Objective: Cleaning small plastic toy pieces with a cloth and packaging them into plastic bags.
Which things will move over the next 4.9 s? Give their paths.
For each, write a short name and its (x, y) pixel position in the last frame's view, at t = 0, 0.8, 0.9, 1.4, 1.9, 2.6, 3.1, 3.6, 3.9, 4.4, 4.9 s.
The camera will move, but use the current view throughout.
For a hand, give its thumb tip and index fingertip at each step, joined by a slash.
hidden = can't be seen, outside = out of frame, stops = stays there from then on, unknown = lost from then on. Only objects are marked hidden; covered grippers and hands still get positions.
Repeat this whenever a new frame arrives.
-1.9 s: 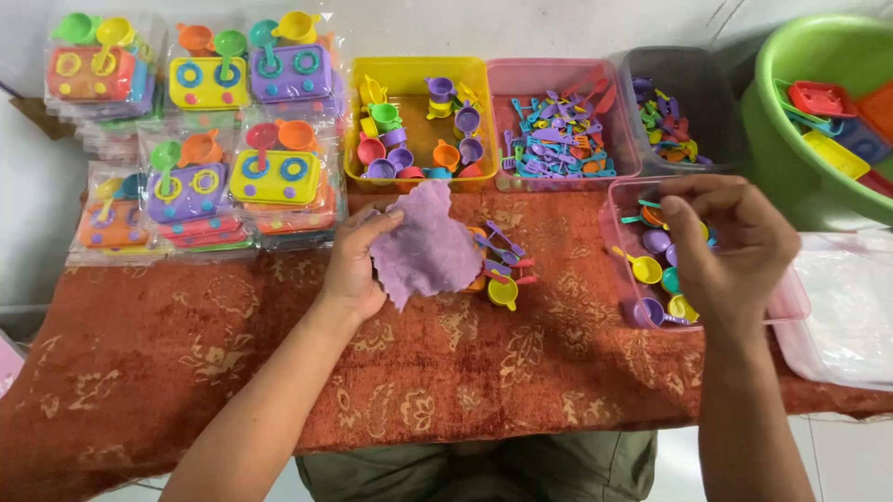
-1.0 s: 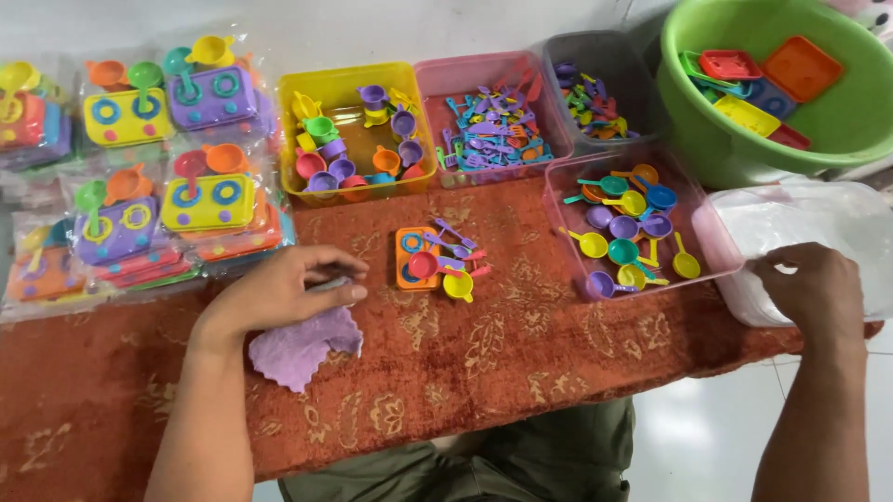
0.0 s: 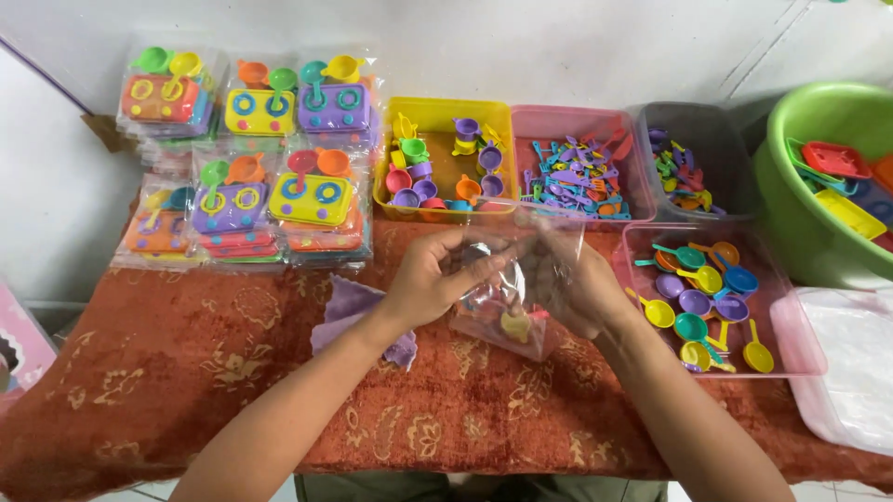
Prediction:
clear plastic bag: (519, 282) (477, 282) (479, 286) (486, 284) (481, 303) (480, 320) (478, 327) (478, 326) (478, 322) (478, 315) (481, 302)
orange toy stove: (487, 283) (487, 283) (487, 283) (500, 270) (515, 245) (543, 249) (535, 260) (515, 261) (512, 260) (503, 269) (497, 288)
left hand: (499, 255)/(503, 240) (469, 260)/(472, 257) (480, 268)/(479, 261) (477, 262)/(493, 258) (489, 275)/(495, 270) (500, 286)/(505, 280) (501, 289)/(507, 274) (503, 287)/(509, 273) (499, 277)/(504, 266) (503, 276)/(506, 268) (502, 269)/(506, 262)
right hand: (547, 220)/(502, 259) (475, 315)/(485, 271) (481, 312)/(496, 279) (488, 289)/(490, 256) (531, 250)/(546, 226) (565, 243)/(575, 216) (553, 249)/(561, 221) (537, 258)/(544, 236) (524, 266)/(534, 236) (521, 270)/(523, 249) (512, 281)/(502, 259)

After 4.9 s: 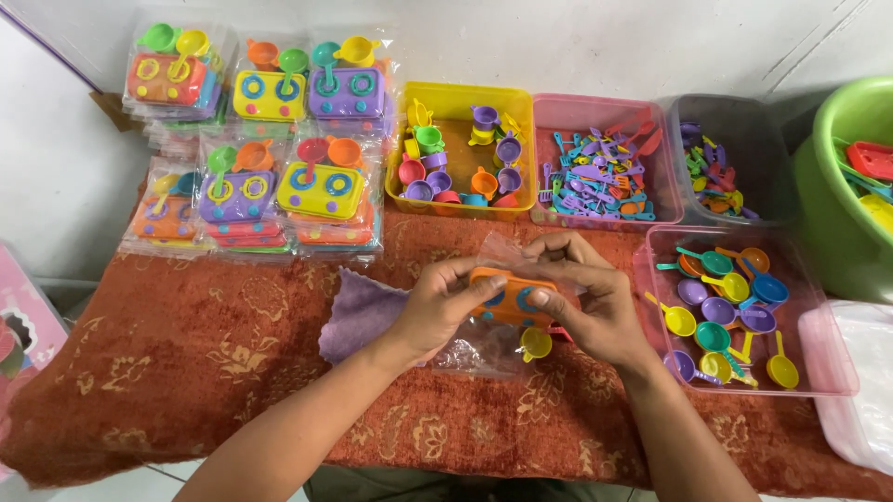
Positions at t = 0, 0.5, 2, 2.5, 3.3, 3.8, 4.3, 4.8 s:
clear plastic bag: (494, 310) (488, 302) (533, 209) (578, 198) (572, 192) (598, 191) (604, 184) (613, 164)
orange toy stove: (512, 297) (502, 282) (527, 220) (553, 203) (550, 216) (574, 246) (580, 243) (549, 256)
left hand: (518, 277)/(522, 268) (496, 260)/(503, 254) (517, 301)/(522, 274) (512, 302)/(525, 285) (513, 300)/(509, 239) (550, 241)/(558, 197) (561, 225)/(569, 213) (551, 213)/(532, 149)
right hand: (528, 289)/(518, 265) (535, 285)/(543, 258) (559, 184)/(563, 181) (592, 150)/(595, 166) (582, 158)/(577, 157) (629, 156)/(623, 158) (647, 143)/(635, 152) (660, 125)/(649, 128)

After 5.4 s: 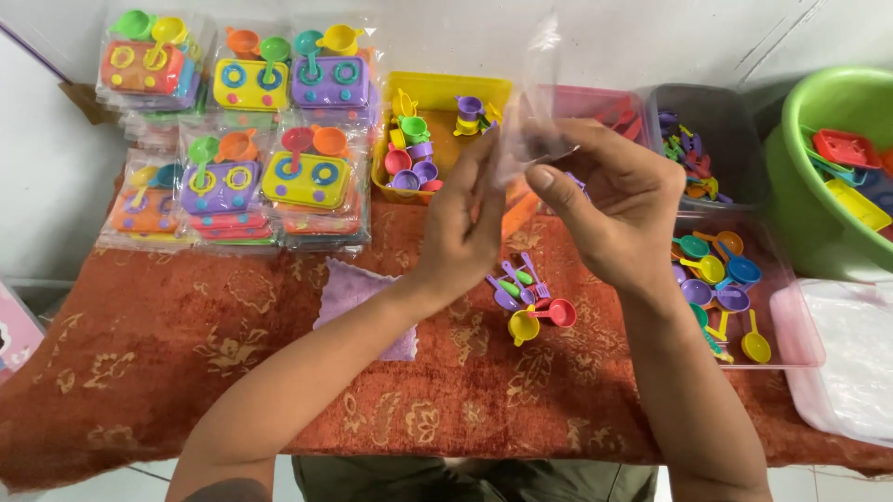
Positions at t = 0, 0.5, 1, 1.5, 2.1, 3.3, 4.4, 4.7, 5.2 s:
clear plastic bag: (527, 132) (495, 124) (498, 124) (490, 128) (494, 165) (511, 163) (500, 118) (488, 136) (502, 162)
orange toy stove: (518, 208) (469, 214) (466, 216) (456, 234) (461, 241) (486, 268) (483, 229) (472, 236) (472, 244)
pair of small red toy pieces: hidden hidden hidden (530, 292) (566, 105) (533, 156) (495, 208) (488, 218) (491, 224)
left hand: (503, 178)/(507, 128) (468, 135)/(499, 121) (468, 136)/(495, 115) (473, 132)/(496, 112) (497, 159)/(523, 148) (499, 146)/(530, 127) (479, 235)/(490, 203) (474, 241)/(480, 216) (484, 248)/(486, 231)
right hand: (532, 168)/(537, 132) (522, 261)/(515, 243) (519, 270)/(509, 253) (538, 282)/(540, 275) (552, 107)/(575, 97) (596, 86)/(605, 3) (540, 119)/(545, 89) (494, 237)/(498, 216) (489, 242)/(499, 227)

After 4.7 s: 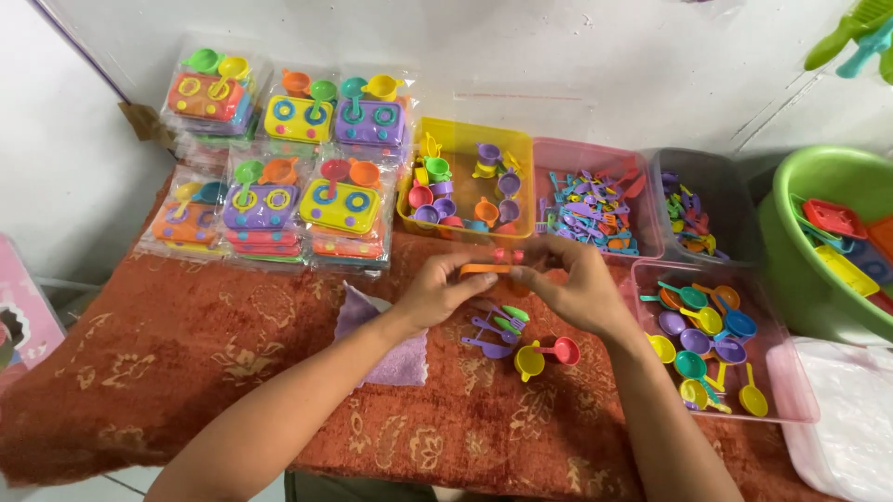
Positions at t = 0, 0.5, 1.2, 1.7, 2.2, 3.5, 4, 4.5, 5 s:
clear plastic bag: (513, 181) (524, 206) (537, 202) (533, 194) (523, 189) (522, 212) (525, 215) (500, 235) (476, 210)
orange toy stove: (491, 271) (491, 277) (497, 277) (504, 287) (500, 280) (500, 283) (501, 277) (492, 300) (466, 277)
pair of small red toy pieces: (508, 255) (510, 261) (512, 257) (510, 263) (510, 272) hidden hidden (497, 305) (472, 278)
left hand: (493, 275)/(499, 253) (502, 282)/(505, 267) (506, 281)/(507, 266) (502, 287)/(506, 269) (500, 284)/(507, 269) (494, 278)/(501, 272) (502, 270)/(509, 261) (491, 254)/(507, 237) (467, 232)/(481, 208)
right hand: (513, 273)/(518, 253) (507, 277)/(517, 264) (512, 266)/(518, 263) (526, 258)/(526, 264) (523, 260)/(526, 249) (511, 277)/(518, 254) (512, 275)/(522, 254) (512, 274)/(516, 259) (526, 320)/(523, 312)

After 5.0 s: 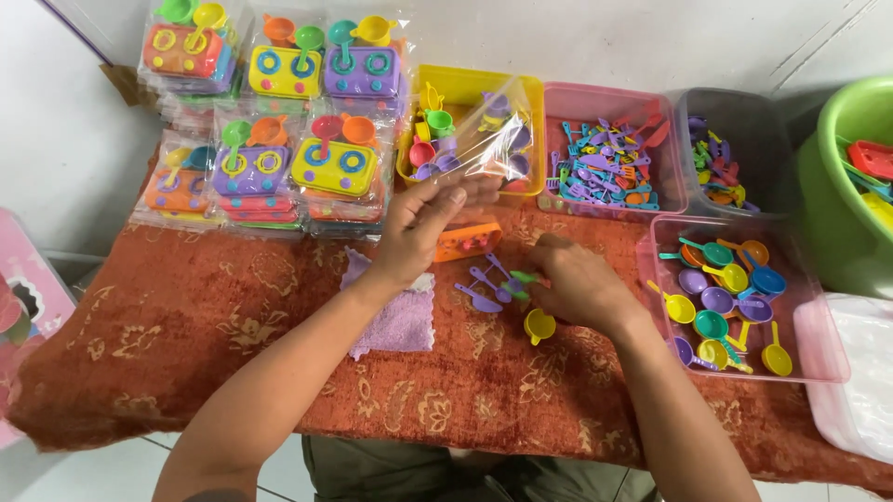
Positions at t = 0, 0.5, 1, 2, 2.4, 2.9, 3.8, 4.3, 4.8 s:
clear plastic bag: (474, 167) (476, 158) (510, 141) (526, 182) (524, 180) (525, 183) (525, 177) stops
orange toy stove: (466, 241) (461, 242) (467, 224) (496, 261) (494, 262) (495, 263) (499, 256) (504, 244) (499, 250)
pair of green toy vegetables: (520, 283) (521, 290) (600, 149) (598, 113) (594, 110) (603, 116) (563, 122) (558, 114) (605, 99)
left hand: (465, 193)/(481, 165) (472, 151)/(488, 113) (511, 106)/(537, 74) (551, 136)/(586, 135) (539, 123)/(582, 135) (558, 166)/(582, 126) (555, 145)/(581, 111) (550, 141)/(578, 107) (563, 169)/(585, 118)
right hand: (533, 284)/(531, 276) (530, 289)/(531, 277) (592, 160)/(615, 133) (591, 112)/(604, 92) (599, 106)/(610, 87) (610, 107)/(625, 88) (576, 131)/(570, 93) (564, 121)/(574, 94) (606, 102)/(619, 79)

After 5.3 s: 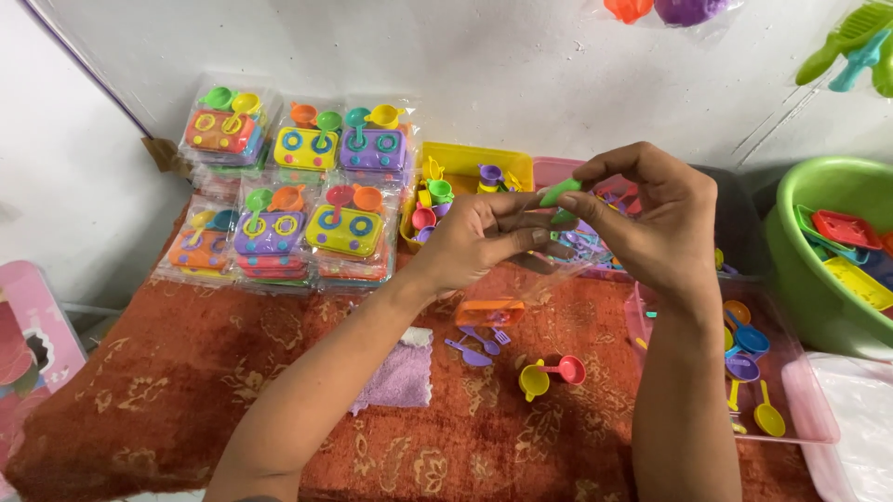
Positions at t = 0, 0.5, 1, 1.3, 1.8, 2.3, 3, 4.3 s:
clear plastic bag: (516, 251) (517, 247) (511, 236) (514, 219) (560, 199) (590, 177) (586, 137) (589, 143)
orange toy stove: (490, 312) (488, 313) (491, 305) (503, 285) (517, 285) (535, 274) (534, 247) (541, 251)
pair of small red toy pieces: hidden hidden hidden (507, 289) (525, 284) (539, 280) (543, 256) (554, 259)
pair of green toy vegetables: (562, 201) (560, 205) (536, 203) (516, 177) (557, 145) (545, 242) (537, 212) (538, 228)
left hand: (546, 238)/(566, 200) (544, 235)/(559, 195) (536, 223)/(550, 172) (520, 197)/(528, 145) (536, 284)/(563, 211) (533, 267)/(557, 250) (529, 252)/(542, 202) (503, 228)/(536, 210)
right hand: (556, 195)/(581, 179) (552, 196)/(573, 185) (572, 193)/(579, 123) (519, 225)/(525, 159) (570, 175)/(583, 142) (590, 162)/(609, 120) (548, 202)/(553, 189) (544, 212)/(543, 192)

